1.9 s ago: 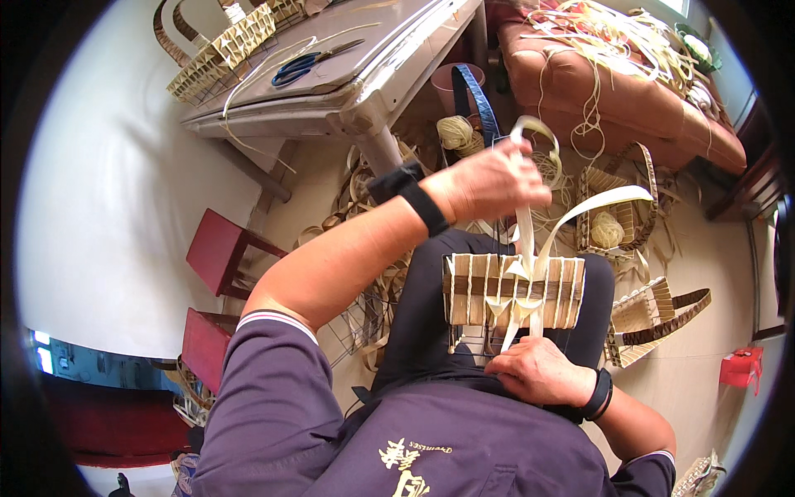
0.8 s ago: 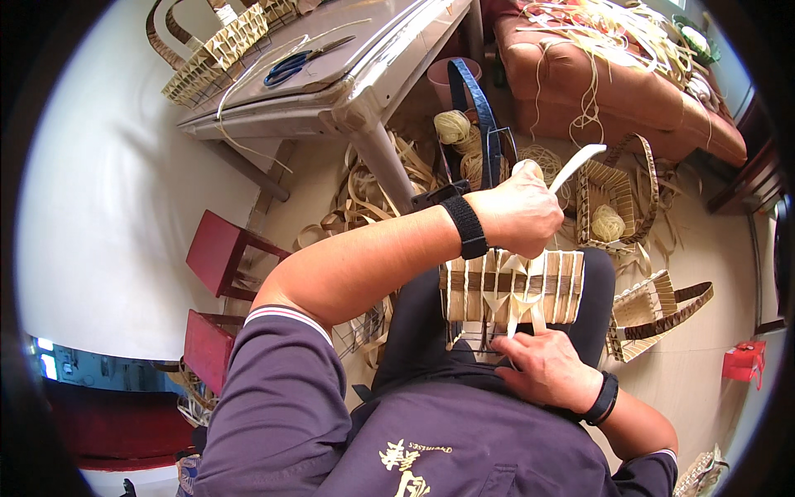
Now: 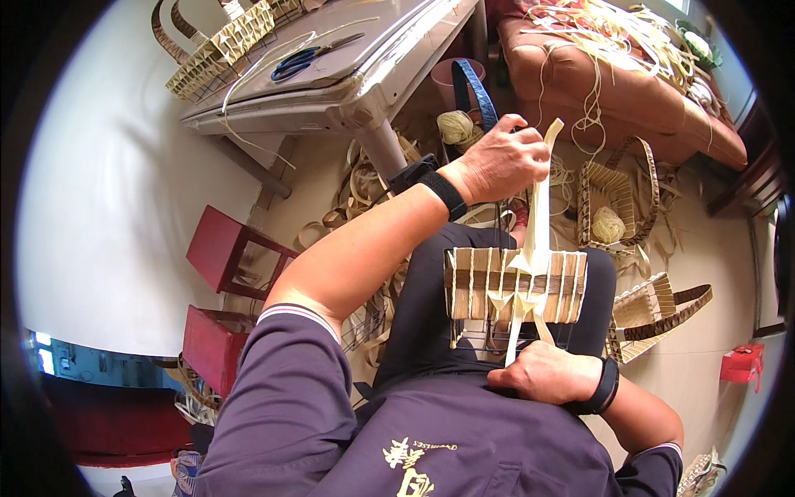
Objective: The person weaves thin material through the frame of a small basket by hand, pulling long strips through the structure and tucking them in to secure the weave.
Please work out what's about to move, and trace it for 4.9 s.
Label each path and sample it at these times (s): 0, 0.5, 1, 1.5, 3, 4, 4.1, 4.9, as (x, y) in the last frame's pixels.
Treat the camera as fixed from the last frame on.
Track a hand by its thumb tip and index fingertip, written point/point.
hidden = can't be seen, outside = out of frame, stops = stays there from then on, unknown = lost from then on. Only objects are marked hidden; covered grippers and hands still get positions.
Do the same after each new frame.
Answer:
long cream weaving strip: (538, 224) (528, 225) (533, 241) (535, 247) (532, 386) (530, 333) (529, 333) (512, 370)
left hand: (546, 187)/(543, 191) (478, 100)/(513, 75) (520, 364)/(522, 352) (532, 395)/(535, 391) (522, 368)/(519, 358) (560, 229)/(556, 231) (559, 221)/(556, 224) (554, 256)/(548, 250)
right hand: (518, 395)/(508, 389) (527, 403)/(516, 393) (558, 382)/(546, 376) (542, 371)/(527, 351) (554, 392)/(534, 381) (565, 428)/(539, 435) (573, 430)/(546, 440) (537, 366)/(514, 359)

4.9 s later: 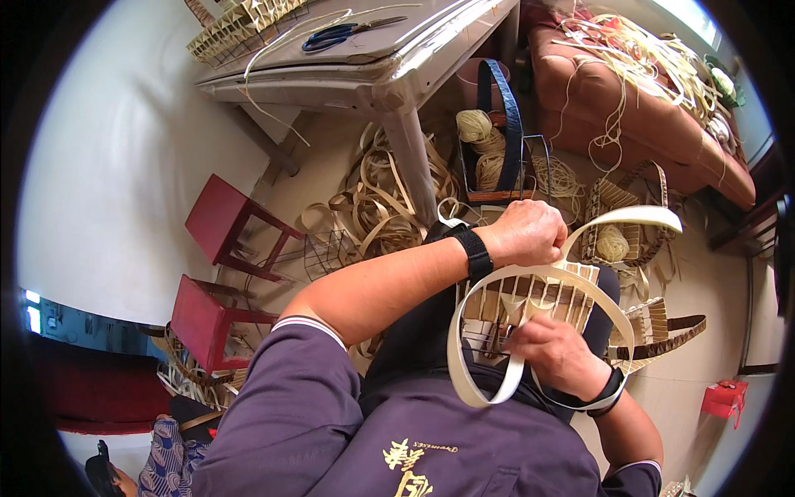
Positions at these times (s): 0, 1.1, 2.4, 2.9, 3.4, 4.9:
long cream weaving strip: (512, 373) (517, 355) (502, 380) (530, 347) (508, 384) (543, 208)
left hand: (564, 264)/(558, 258) (568, 266)/(562, 259) (565, 251)/(560, 246) (578, 226)/(576, 225) (548, 232)/(510, 228) (500, 112)/(519, 127)
right hand: (536, 371)/(515, 362) (548, 330)/(550, 328) (530, 369)/(509, 358) (529, 418)/(514, 409) (530, 368)/(508, 358) (614, 423)/(580, 427)

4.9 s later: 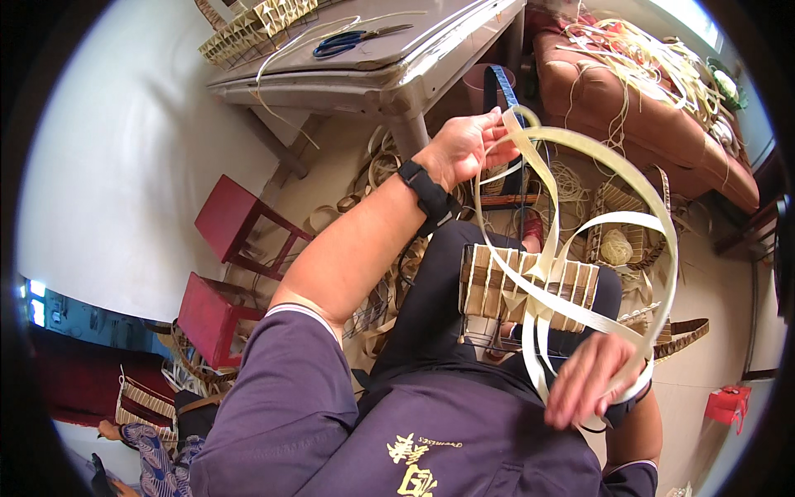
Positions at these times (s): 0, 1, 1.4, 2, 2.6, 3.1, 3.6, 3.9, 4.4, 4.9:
small wire-frame woven basket: (527, 290) (532, 287) (546, 284) (522, 283) (545, 290) (550, 292) (532, 293) (534, 290) (537, 291) (535, 297)
long cream weaving strip: (547, 211) (577, 393) (581, 401) (568, 382) (557, 386) (545, 347) (538, 324) (551, 267) (605, 226) (589, 248)
left hand: (506, 117)/(525, 132) (540, 408)/(540, 403) (559, 396)/(580, 360) (549, 397)/(582, 354) (555, 328)/(550, 310) (555, 321)/(547, 305) (570, 259)/(560, 254) (577, 241)/(568, 238) (578, 252)/(571, 251) (576, 255)/(577, 246)
right hand: (613, 422)/(580, 425) (554, 364)/(531, 351) (643, 430)/(624, 451) (662, 423)/(641, 451) (643, 382)/(666, 351) (612, 425)/(609, 414) (559, 336)/(568, 321) (578, 317)/(580, 307) (652, 249)/(658, 254) (593, 268)/(593, 261)

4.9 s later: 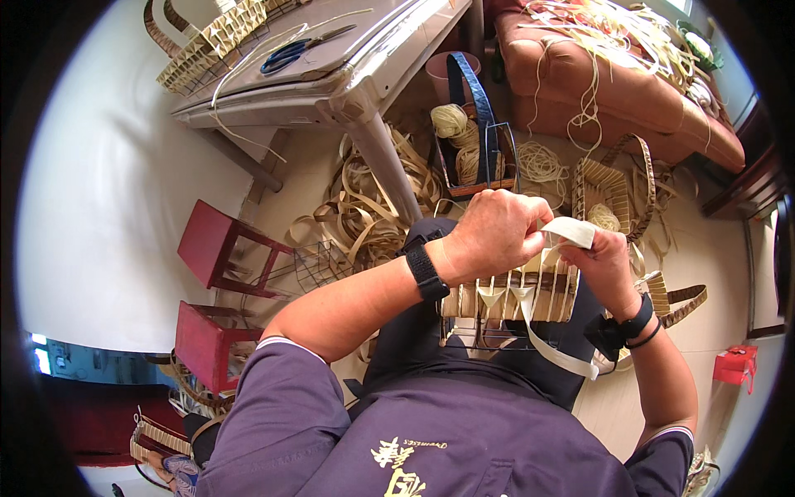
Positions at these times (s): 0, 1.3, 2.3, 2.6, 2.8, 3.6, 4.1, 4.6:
small wire-frame woven basket: (509, 293) (503, 272) (506, 284) (508, 271) (524, 285) (512, 289) (505, 295) (507, 289)
long cream weaving strip: (568, 231) (537, 240) (544, 328) (536, 355) (540, 344) (538, 325) (536, 329) (537, 318)
left hand: (551, 242)/(552, 232) (536, 317)/(529, 309) (541, 422)/(543, 413) (549, 348)/(555, 335) (526, 299)/(526, 284) (541, 271)/(534, 266) (547, 261)/(541, 252) (562, 228)/(546, 219)
right hand: (573, 252)/(572, 246) (554, 262)/(554, 246) (566, 279)/(559, 266) (576, 337)/(578, 330) (559, 384)/(561, 359) (536, 389)/(524, 367) (562, 260)/(555, 242) (560, 233)/(560, 225)

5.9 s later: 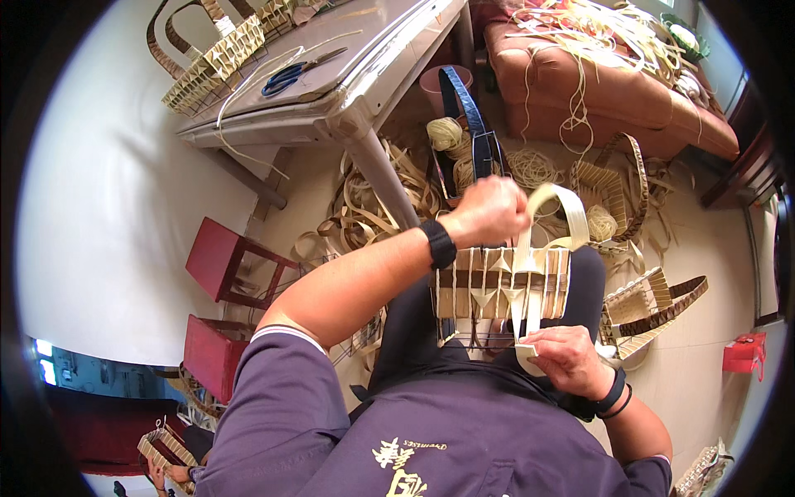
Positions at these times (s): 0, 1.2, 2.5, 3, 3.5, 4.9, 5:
long cream weaving strip: (527, 242) (522, 204) (506, 224) (538, 188) (518, 145) (519, 210) (518, 203)
left hand: (541, 220)/(531, 223) (515, 141)/(505, 147) (541, 238)/(519, 243) (549, 242)/(529, 242) (469, 36)/(474, 47) (544, 172)/(548, 143) (540, 157)/(542, 130)

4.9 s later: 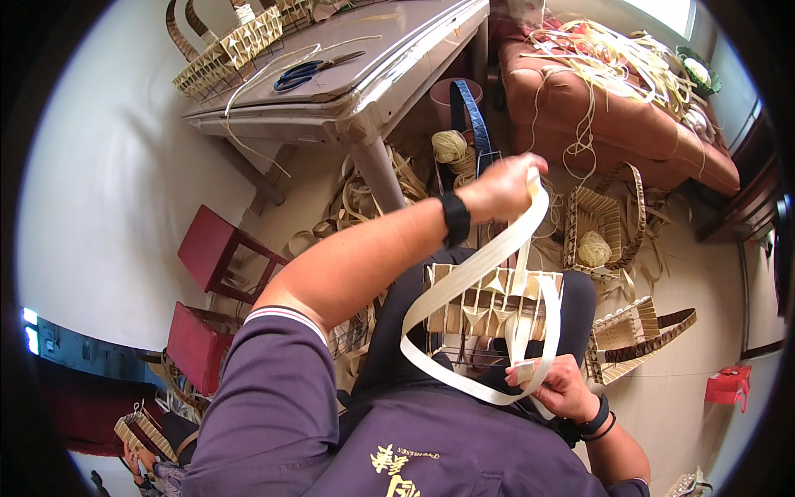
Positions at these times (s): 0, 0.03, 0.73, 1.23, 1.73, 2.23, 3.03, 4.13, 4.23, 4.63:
long cream weaving strip: (519, 230) (518, 223) (518, 218) (523, 272) (517, 224) (535, 226) (523, 201) (550, 202) (544, 208) (556, 346)
left hand: (548, 195)/(554, 167) (545, 181)/(550, 153) (540, 204)/(526, 187) (535, 276)/(515, 257) (524, 141)/(517, 149) (560, 196)/(533, 208) (518, 80)/(526, 90) (505, 121)/(499, 109) (476, 128)/(469, 107) (539, 378)/(568, 346)
right hand: (533, 391)/(524, 390) (532, 391)/(523, 390) (536, 401)/(523, 398) (540, 398)/(528, 396) (538, 400)/(528, 397) (539, 400)/(528, 397) (532, 399)/(523, 392) (555, 371)/(543, 370) (561, 371)/(550, 368) (581, 367)/(584, 358)

